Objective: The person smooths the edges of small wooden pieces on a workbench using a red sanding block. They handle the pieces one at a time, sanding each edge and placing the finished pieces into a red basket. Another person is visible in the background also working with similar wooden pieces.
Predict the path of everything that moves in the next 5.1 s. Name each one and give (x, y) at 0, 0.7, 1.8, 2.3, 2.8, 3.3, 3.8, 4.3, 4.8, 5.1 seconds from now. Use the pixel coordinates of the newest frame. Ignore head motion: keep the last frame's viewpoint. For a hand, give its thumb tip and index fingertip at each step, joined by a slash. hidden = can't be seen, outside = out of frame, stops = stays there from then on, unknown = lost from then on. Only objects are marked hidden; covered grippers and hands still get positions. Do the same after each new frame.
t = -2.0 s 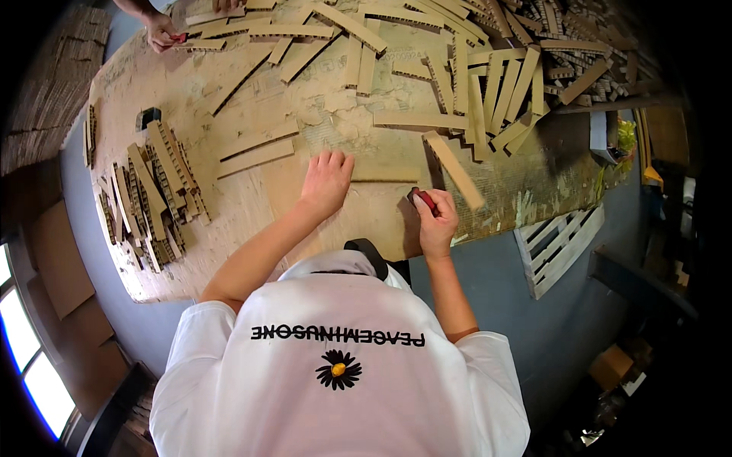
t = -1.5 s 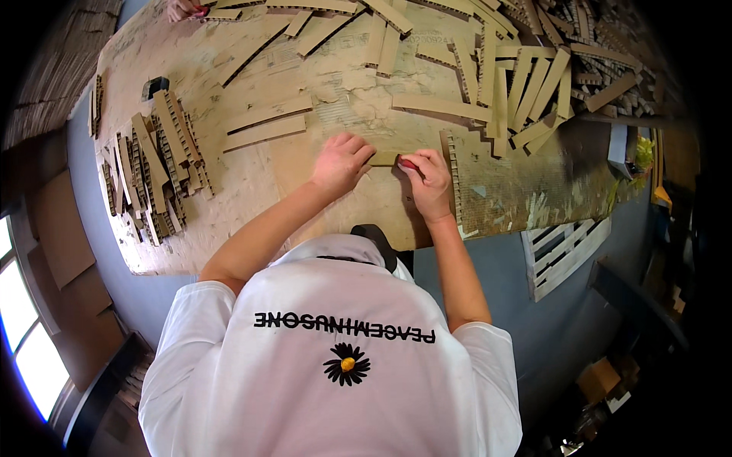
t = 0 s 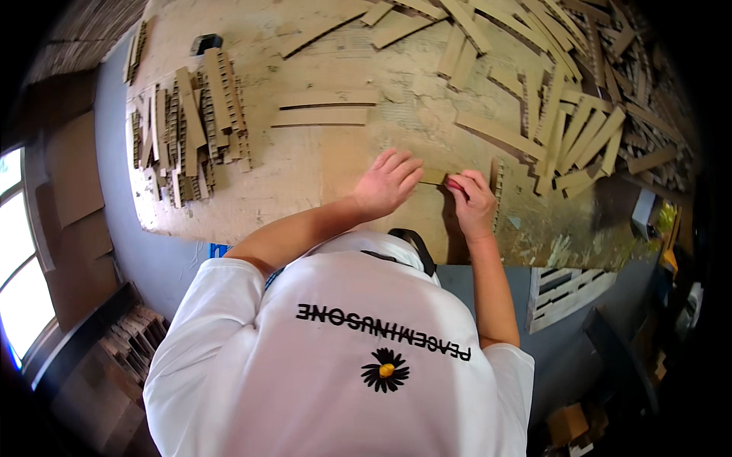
red sanding block: (454, 184) (463, 196) (501, 254) (481, 188) (476, 163) (474, 159) (474, 160) (516, 159) (467, 183) (465, 182)
tan notched strip: (428, 176) (399, 148) (292, 85) stops
tan notched strip: (496, 189) (496, 189) (521, 164) (480, 169) (461, 155) (460, 153) (465, 154) (470, 156) stops
tan notched strip: (500, 135) (500, 135) (518, 143) (455, 178) (447, 182) (449, 182) (450, 180) stops
left hand: (409, 193)/(418, 174) (359, 163)/(369, 136) (465, 142)/(480, 136) (426, 199)/(437, 162) (436, 189)/(444, 142) (438, 191)/(445, 144) unknown
right hand: (451, 184)/(454, 179) (460, 195)/(464, 190) (498, 249)/(502, 248) (477, 188)/(483, 183) (471, 162)/(475, 157) (469, 161)/(473, 155) (470, 162)/(474, 156) (507, 160)/(512, 156) (464, 185)/(468, 180) (462, 185)/(466, 180)

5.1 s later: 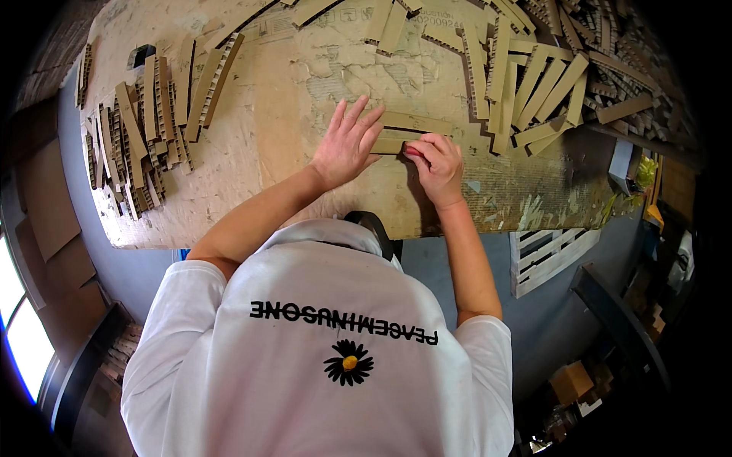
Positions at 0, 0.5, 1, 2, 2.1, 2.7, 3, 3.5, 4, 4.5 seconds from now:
red sanding block: (412, 151) (415, 153) (416, 150) (468, 201) (467, 200) (465, 174) (453, 153) (409, 104) stops
tan notched strip: (412, 122) (398, 129) (404, 134) hidden hidden hidden hidden hidden hidden hidden
tan notched strip: hidden hidden hidden hidden hidden (420, 130) (403, 135) (387, 125) stops
tan notched strip: hidden hidden hidden hidden hidden (407, 103) (395, 101) (385, 95) stops
left hand: (377, 158)/(379, 125) (383, 160)/(391, 118) (377, 160)/(388, 122) (461, 53)/(485, 40) (455, 52)/(474, 37) (373, 127)/(389, 106) (370, 140)/(376, 120) (381, 137)/(373, 108) (387, 142)/(377, 114) (388, 141)/(378, 115)
right hand: (409, 154)/(412, 148) (413, 156)/(415, 148) (418, 153)/(420, 146) (461, 195)/(467, 192) (462, 194)/(466, 191) (458, 172)/(464, 167) (448, 153)/(453, 148) (405, 105)/(409, 100) stops

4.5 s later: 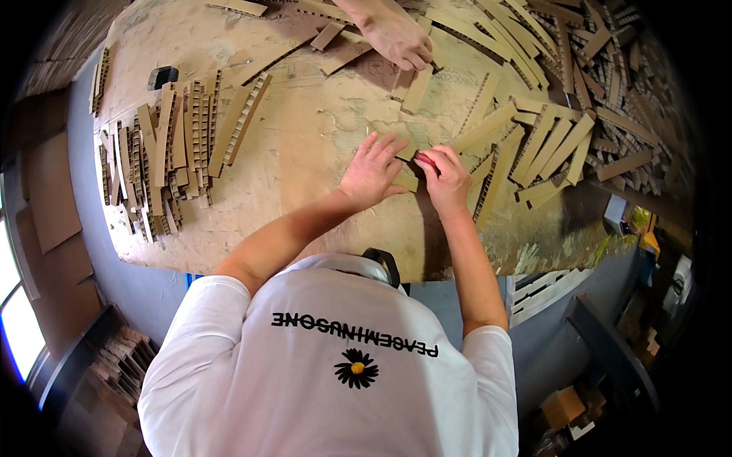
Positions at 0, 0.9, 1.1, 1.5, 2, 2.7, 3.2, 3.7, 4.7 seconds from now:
red sanding block: (424, 159) (425, 189) (424, 188) (426, 190) (473, 253) (486, 196) (417, 171) (428, 177) (410, 177)
tan notched strip: (405, 178) (408, 176) (406, 175) (415, 178) (234, 153) stops
tan notched strip: (401, 145) (417, 157) (416, 156) (432, 162) (243, 161) stops
tan notched strip: (483, 128) (483, 128) (483, 128) (483, 128) (483, 128) (410, 184) (379, 193) stops
tan notched strip: (478, 105) (478, 105) (478, 105) (478, 105) (478, 105) (478, 105) (478, 105) (478, 105) (408, 134)
left hand: (401, 191)/(394, 165) (401, 188)/(398, 168) (400, 188)/(397, 166) (401, 185)/(414, 152) (315, 160)/(305, 134) (364, 190)/(363, 174) (370, 190)/(368, 174) (460, 137)/(440, 118) (369, 146)/(384, 127)
right hand: (421, 159)/(425, 154) (424, 192)/(426, 185) (424, 191)/(426, 185) (424, 192)/(425, 186) (464, 249)/(469, 246) (480, 199)/(484, 192) (413, 176)/(414, 169) (418, 176)/(416, 169) (410, 181)/(410, 176)

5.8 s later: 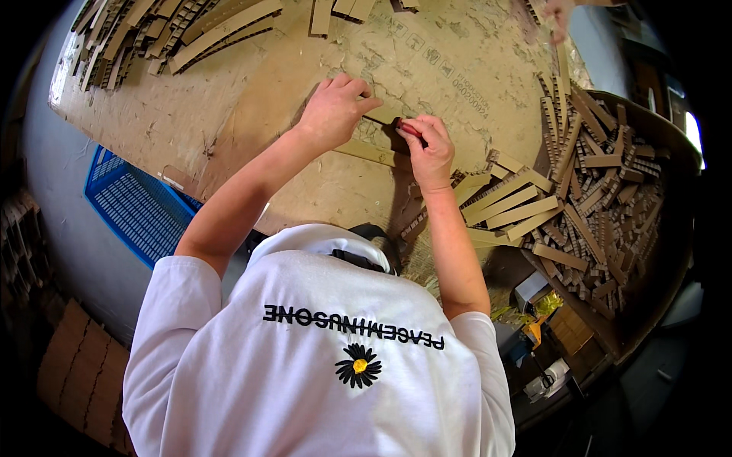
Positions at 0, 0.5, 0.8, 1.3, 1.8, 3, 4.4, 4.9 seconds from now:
red sanding block: (406, 127) (411, 127) (494, 212) (449, 250) (462, 248) (403, 174) (387, 198) (388, 200)
tan notched strip: (366, 152) (357, 158) (309, 74) (258, 54) stops
tan notched strip: (379, 112) (381, 115) (300, 50) (253, 29) stops
tan notched strip: (449, 209) (449, 209) (449, 209) (449, 203) (411, 211) (377, 188) (369, 188) (368, 186)
tan notched strip: (447, 185) (447, 185) (447, 185) (447, 185) (454, 183) (376, 165) (390, 173) (388, 177)
left hand: (353, 113)/(376, 103) (358, 145)/(381, 110) (297, 102)/(299, 68) (420, 225)/(423, 203) (408, 208)/(413, 196) (339, 183)/(365, 174) (349, 190)/(367, 182) (349, 190)/(375, 166)
right hand: (403, 131)/(407, 124) (411, 130)/(415, 123) (492, 208)/(494, 204) (448, 247)/(452, 245) (459, 246)/(462, 243) (400, 175)/(403, 171) (383, 198)/(388, 194) (386, 200)/(389, 196)

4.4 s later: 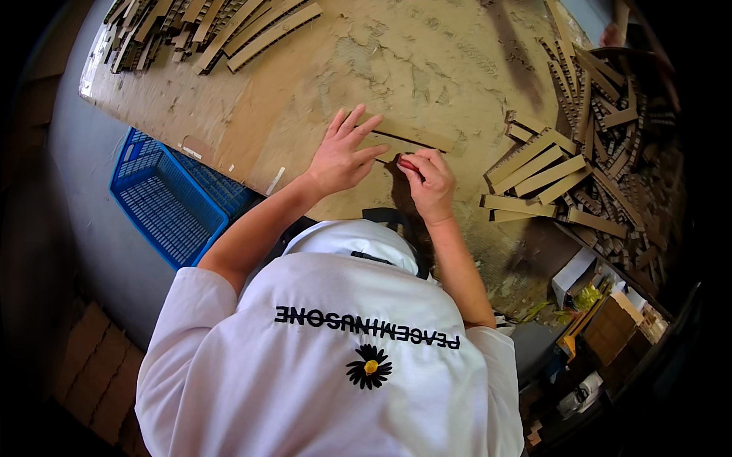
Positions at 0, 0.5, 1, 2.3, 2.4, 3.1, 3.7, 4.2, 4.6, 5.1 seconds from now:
red sanding block: (406, 163) (408, 166) (457, 204) (444, 149) (442, 147) (412, 94) (391, 83) (383, 84) (407, 91) (394, 109)
tan notched strip: (387, 154) (386, 152) (306, 41) (289, 36) stops
tan notched strip: (406, 133) (404, 136) (307, 23) hidden hidden hidden hidden hidden hidden hidden
left hand: (367, 161)/(385, 150) (368, 161)/(391, 131) (306, 75)/(303, 42) (361, 135)/(359, 113) (360, 146)/(360, 126) (375, 129)/(364, 88) (368, 136)/(368, 95) (358, 139)/(368, 103) (368, 139)/(367, 100) (366, 145)/(375, 106)
right hand: (402, 165)/(407, 159) (406, 167)/(408, 160) (452, 206)/(460, 202) (441, 148)/(443, 142) (439, 147)/(440, 141) (410, 97)/(412, 90) (388, 86)/(388, 82) (380, 85)/(384, 83) (402, 96)/(404, 88) (391, 111)/(393, 105)

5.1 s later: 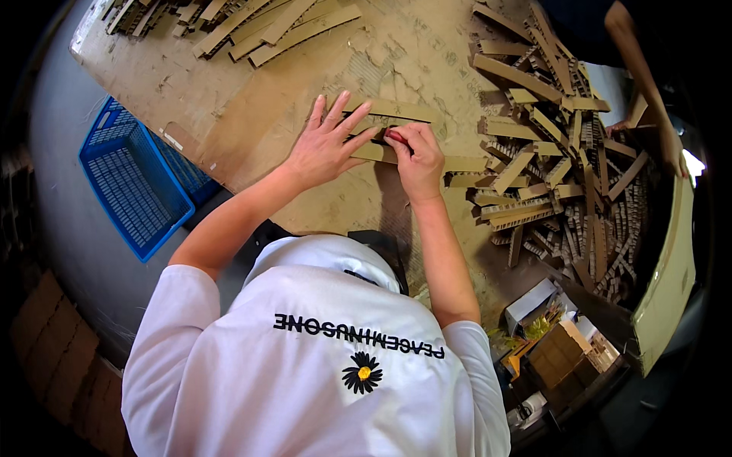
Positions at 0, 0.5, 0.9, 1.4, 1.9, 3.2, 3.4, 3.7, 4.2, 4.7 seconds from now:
red sanding block: (395, 136) (393, 137) (406, 158) (393, 162) (389, 161) (435, 159) (429, 142) (419, 140) (416, 139) (387, 161)
tan notched strip: (391, 109) (387, 108) (388, 106) (390, 108) (396, 110) (297, 53) (297, 53) (297, 53) (297, 53) hidden
tan notched strip: (377, 130) (373, 129) (383, 133) (384, 135) (387, 138) (299, 68) (299, 68) (299, 68) (299, 68) hidden
tan notched strip: (377, 152) (375, 158) (378, 158) (373, 158) (369, 157) (297, 85) stops
tan notched strip: (460, 165) (460, 165) (460, 165) (460, 165) (460, 165) (386, 156) (392, 157) (390, 156) (391, 162) (373, 155)
left hand: (357, 163)/(375, 128) (349, 167)/(369, 145) (349, 166)/(366, 146) (350, 166)/(367, 145) (354, 163)/(379, 119) (335, 164)/(356, 130) (354, 164)/(370, 128) (362, 165)/(379, 138) (361, 165)/(376, 148) (352, 159)/(365, 142)
right hand: (390, 137)/(395, 132) (389, 138)/(393, 133) (401, 163)/(406, 155) (391, 165)/(395, 159) (387, 165)/(391, 161) (429, 159)/(436, 152) (424, 143)/(430, 137) (413, 142)/(419, 137) (413, 141)/(419, 137) (383, 165)/(389, 162)

